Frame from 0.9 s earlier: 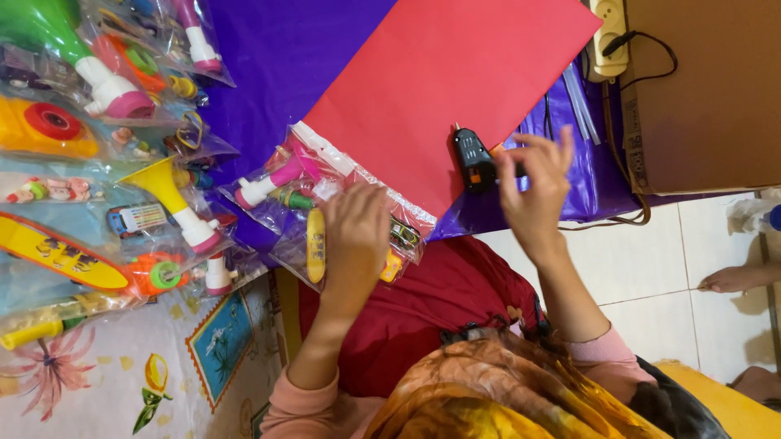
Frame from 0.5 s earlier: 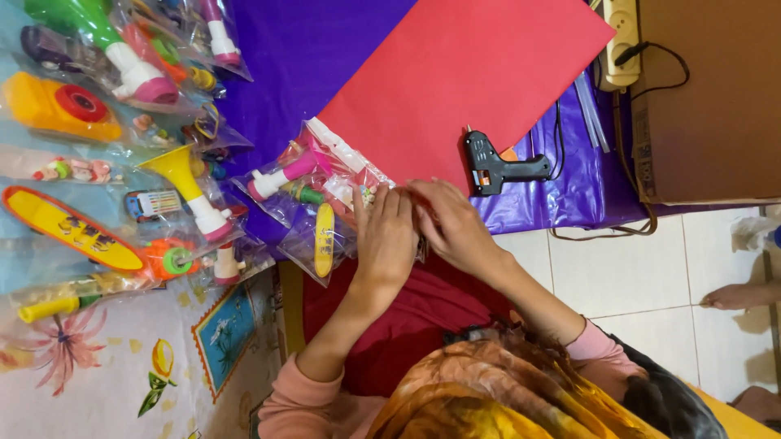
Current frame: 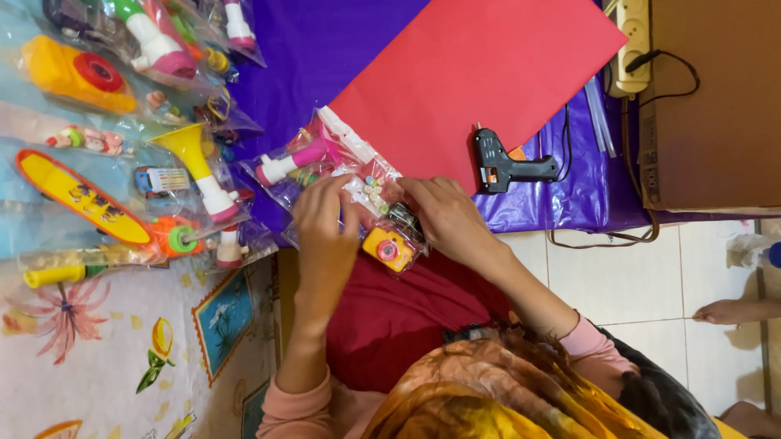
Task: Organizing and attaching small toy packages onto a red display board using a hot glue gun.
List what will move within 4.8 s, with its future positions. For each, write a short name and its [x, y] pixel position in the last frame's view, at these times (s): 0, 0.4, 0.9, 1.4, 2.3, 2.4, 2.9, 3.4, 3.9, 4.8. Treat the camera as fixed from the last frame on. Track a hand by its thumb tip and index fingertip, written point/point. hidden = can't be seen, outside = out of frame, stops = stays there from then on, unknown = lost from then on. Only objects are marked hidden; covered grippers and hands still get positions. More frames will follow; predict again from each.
bagged yellow toy camera: [393, 243] [383, 242] [384, 242] [388, 242] [388, 238] [387, 237] [387, 238] [381, 230] [377, 233] [407, 223]
left hand: [347, 194]/[355, 174] [328, 221]/[336, 212] [356, 256]/[347, 248] [382, 271]/[384, 249] [390, 258]/[384, 236] [389, 256]/[383, 235] [390, 256]/[382, 231] [385, 250]/[378, 224] [372, 259]/[347, 224] [397, 212]/[406, 192]
right hand: [418, 201]/[398, 182] [408, 202]/[381, 188] [411, 196]/[382, 186] [415, 193]/[382, 181] [421, 195]/[391, 178] [420, 195]/[391, 177] [418, 195]/[391, 177] [413, 196]/[392, 176] [419, 198]/[392, 174] [423, 198]/[400, 181]

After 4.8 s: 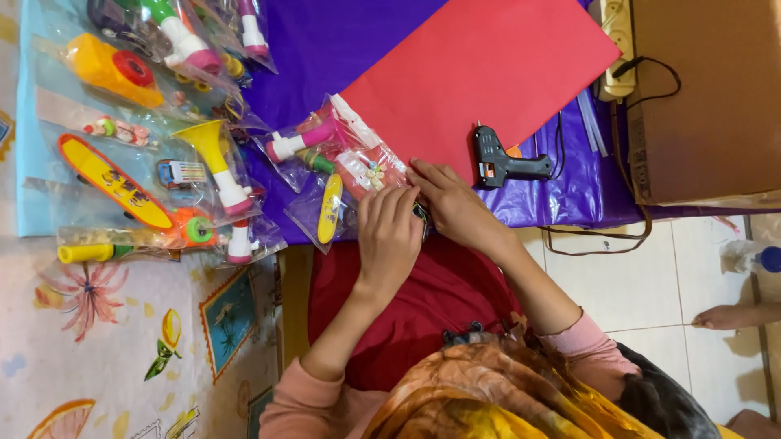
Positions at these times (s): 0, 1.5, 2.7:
left hand: [410, 205]/[419, 186] [416, 174]/[402, 191] [397, 186]/[374, 194]
right hand: [433, 195]/[411, 179] [695, 129]/[705, 124] [679, 144]/[689, 125]

